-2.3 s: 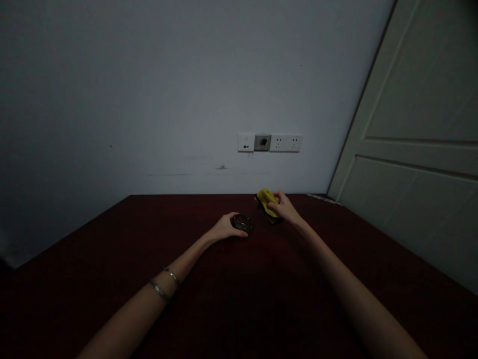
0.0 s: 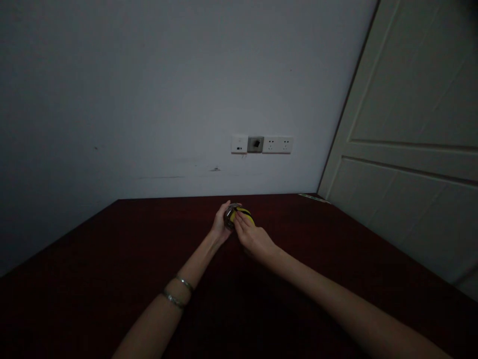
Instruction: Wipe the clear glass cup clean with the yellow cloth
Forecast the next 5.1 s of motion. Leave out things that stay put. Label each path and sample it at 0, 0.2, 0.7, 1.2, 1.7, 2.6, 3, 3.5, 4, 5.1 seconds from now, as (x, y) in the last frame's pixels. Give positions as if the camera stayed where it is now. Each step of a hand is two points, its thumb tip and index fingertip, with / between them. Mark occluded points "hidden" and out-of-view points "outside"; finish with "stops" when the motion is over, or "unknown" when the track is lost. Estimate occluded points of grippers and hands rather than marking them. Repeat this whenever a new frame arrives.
clear glass cup: (233, 215) (234, 215) (232, 215) (232, 214) (233, 228) (236, 209) (231, 210) (229, 207) (233, 223) (240, 211)
yellow cloth with black trim: (243, 216) (239, 215) (235, 223) (253, 212) (242, 223) (242, 209) (236, 218) (253, 209) (246, 218) (247, 212)
left hand: (230, 202)/(239, 206) (230, 203)/(238, 206) (228, 202)/(238, 205) (231, 199)/(240, 207) (240, 206)/(246, 227) (234, 197)/(238, 204) (227, 196)/(235, 201) (224, 195)/(236, 200) (237, 201)/(249, 221) (242, 199)/(242, 208)
right hand: (243, 234)/(231, 220) (236, 237)/(229, 221) (236, 224)/(228, 218) (259, 218)/(250, 202) (248, 240)/(234, 238) (243, 232)/(232, 216) (238, 223)/(227, 213) (260, 217)/(251, 199) (252, 237)/(236, 231) (249, 235)/(235, 219)

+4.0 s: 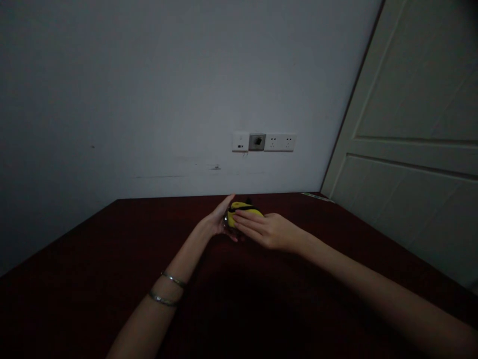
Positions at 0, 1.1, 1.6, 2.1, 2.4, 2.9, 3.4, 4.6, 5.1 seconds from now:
clear glass cup: (232, 218) (240, 206) (235, 197) (228, 195) (224, 191) (225, 192) (228, 207) (233, 196) (235, 197)
yellow cloth with black trim: (245, 212) (247, 207) (241, 214) (244, 203) (266, 180) (260, 177) (242, 193) (246, 197) (235, 208)
left hand: (237, 196)/(249, 216) (241, 193)/(241, 203) (234, 187)/(239, 194) (221, 183)/(233, 186) (214, 182)/(228, 182) (214, 185)/(227, 180) (229, 193)/(239, 198) (228, 183)/(238, 183) (229, 182)/(237, 182)
right hand: (252, 233)/(234, 226) (248, 231)/(234, 214) (238, 219)/(230, 203) (253, 206)/(240, 192) (272, 180)/(266, 167) (264, 180)/(261, 163) (256, 208)/(233, 198) (243, 213)/(229, 201) (236, 221)/(221, 210)

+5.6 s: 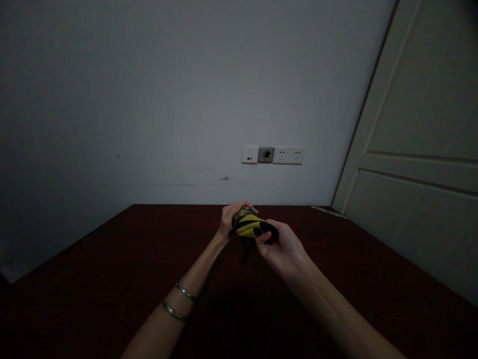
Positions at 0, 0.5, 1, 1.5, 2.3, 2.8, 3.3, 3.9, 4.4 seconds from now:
clear glass cup: (244, 215) (244, 228) (248, 246) (243, 228) (248, 212) (243, 212) (237, 209) (244, 227) (241, 225)
yellow cloth with black trim: (252, 227) (257, 208) (255, 237) (257, 221) (254, 209) (255, 224) (309, 178) (262, 200) (248, 213)
left hand: (242, 207)/(253, 210) (247, 207)/(259, 224) (255, 222)/(265, 246) (241, 205)/(255, 225) (243, 189)/(251, 207) (238, 190)/(252, 202) (227, 193)/(243, 199) (241, 205)/(256, 222) (239, 204)/(254, 219)
right hand: (259, 223)/(260, 215) (275, 230)/(257, 215) (262, 253)/(250, 249) (263, 235)/(245, 230) (254, 236)/(248, 230) (262, 226)/(246, 225) (310, 193)/(289, 173) (272, 212)/(260, 197) (258, 224)/(244, 213)

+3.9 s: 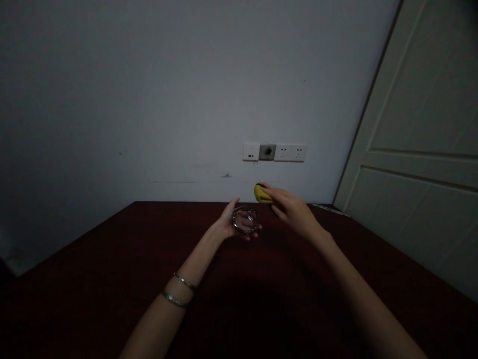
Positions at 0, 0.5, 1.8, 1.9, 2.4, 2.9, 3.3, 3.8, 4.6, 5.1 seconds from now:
clear glass cup: (245, 221) (242, 219) (238, 213) (237, 212) (239, 214) (232, 212) (236, 216) (240, 213) (233, 214) (242, 227)
yellow cloth with black trim: (263, 193) (248, 207) (241, 213) (252, 209) (246, 203) (238, 213) (250, 214) (243, 206) (247, 216) (240, 218)
right hand: (273, 205)/(260, 190) (259, 218)/(244, 207) (257, 229)/(241, 210) (264, 217)/(245, 202) (258, 217)/(243, 201) (248, 229)/(236, 210) (256, 218)/(241, 201) (252, 219)/(241, 199) (268, 227)/(242, 218) (255, 229)/(235, 215)

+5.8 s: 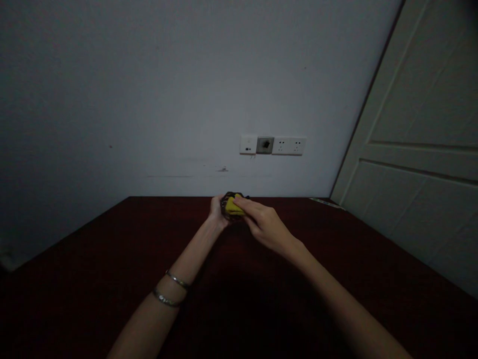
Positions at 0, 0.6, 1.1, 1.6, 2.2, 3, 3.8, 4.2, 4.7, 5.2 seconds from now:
clear glass cup: (232, 205) (239, 208) (241, 215) (232, 209) (240, 223) (230, 204) (239, 213) (234, 207) (232, 206) (240, 211)
yellow cloth with black trim: (235, 206) (258, 196) (237, 199) (238, 211) (243, 204) (240, 208) (244, 198) (246, 203) (259, 209) (243, 195)
left hand: (228, 196)/(236, 195) (231, 198)/(240, 198) (236, 198)/(245, 200) (231, 198)/(239, 199) (245, 204)/(257, 219) (224, 195)/(234, 195) (236, 198)/(248, 205) (225, 197)/(237, 197) (222, 197)/(234, 195) (236, 200)/(243, 203)
right hand: (244, 215)/(230, 202) (257, 195)/(251, 182) (253, 214)/(232, 198) (259, 219)/(234, 213) (256, 214)/(238, 206) (253, 221)/(238, 207) (257, 212)/(242, 200) (254, 216)/(244, 201) (261, 208)/(248, 195) (254, 211)/(240, 191)

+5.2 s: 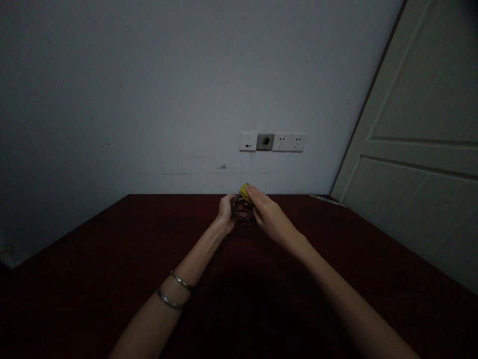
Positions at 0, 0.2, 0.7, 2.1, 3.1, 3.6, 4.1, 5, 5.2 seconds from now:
clear glass cup: (242, 209) (241, 211) (233, 204) (231, 201) (237, 197) (241, 193) (247, 189) (264, 196) (262, 207)
yellow cloth with black trim: (245, 192) (240, 195) (231, 211) (254, 199) (252, 198) (255, 195) (259, 196) (281, 197) (278, 206)
left hand: (238, 198)/(246, 201) (237, 197)/(244, 200) (230, 196)/(240, 195) (224, 191)/(236, 190) (233, 192)/(242, 184) (238, 186)/(245, 179) (237, 182)/(246, 179) (248, 204)/(250, 183) (249, 221)/(257, 192)
right hand: (257, 209)/(242, 189) (256, 212)/(238, 191) (253, 224)/(226, 216) (269, 207)/(249, 192) (256, 210)/(247, 186) (253, 213)/(250, 182) (257, 209)/(253, 178) (277, 213)/(267, 190) (278, 222)/(263, 201)

